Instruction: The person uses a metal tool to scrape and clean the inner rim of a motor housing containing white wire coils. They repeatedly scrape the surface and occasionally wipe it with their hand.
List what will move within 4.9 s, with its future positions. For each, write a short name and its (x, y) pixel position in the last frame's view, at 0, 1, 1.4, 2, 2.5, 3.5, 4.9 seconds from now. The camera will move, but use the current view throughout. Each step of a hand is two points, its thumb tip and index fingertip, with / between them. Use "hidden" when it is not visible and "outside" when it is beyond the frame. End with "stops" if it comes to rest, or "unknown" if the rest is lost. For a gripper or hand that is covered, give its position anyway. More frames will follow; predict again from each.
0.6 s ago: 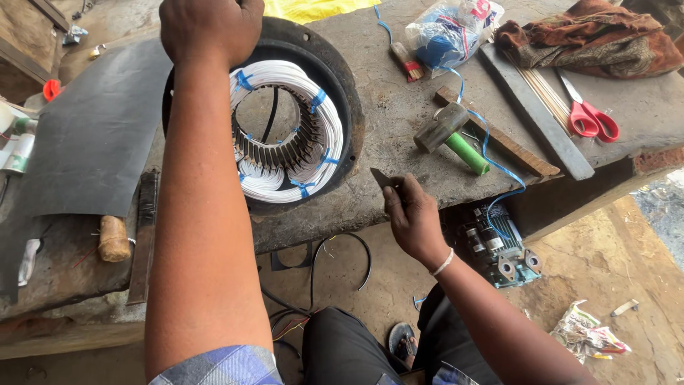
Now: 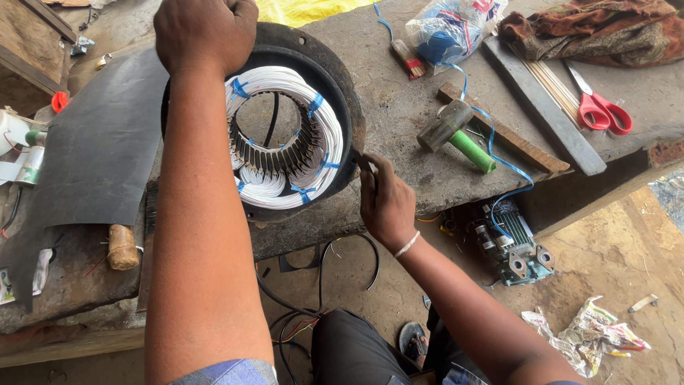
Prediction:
flat metal scraper blade: (361, 161) (366, 183) (363, 155) (380, 161) (366, 160) (353, 152) (357, 142)
left hand: (238, 0)/(227, 20) (236, 1)/(226, 27) (236, 2)/(226, 28) (231, 3)/(224, 38) (234, 4)/(223, 25) stops
right hand: (365, 176)/(369, 157) (359, 196)/(369, 170) (356, 165)/(360, 141) (376, 169)/(383, 147) (365, 167)/(370, 141) (351, 163)/(356, 133) (354, 148)/(353, 118)

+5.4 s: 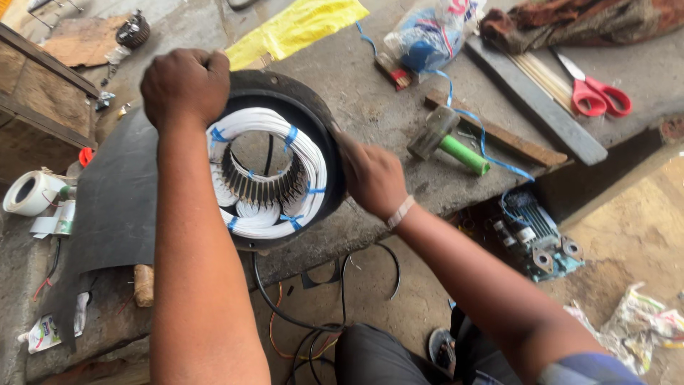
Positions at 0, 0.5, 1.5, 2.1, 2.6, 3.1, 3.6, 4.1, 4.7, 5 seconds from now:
flat metal scraper blade: (339, 137) (326, 121) (331, 120) (344, 144) (332, 118) (344, 133) (345, 135) (324, 107) (350, 128) (348, 133)
right hand: (341, 154)/(334, 127) (340, 150)/(333, 121) (347, 146)/(336, 118) (346, 148)/(338, 122) (346, 143)/(340, 120) (347, 144)/(339, 123) (350, 143)/(337, 120) (343, 129)/(330, 107) (353, 131)/(338, 109) (358, 142)/(346, 124)

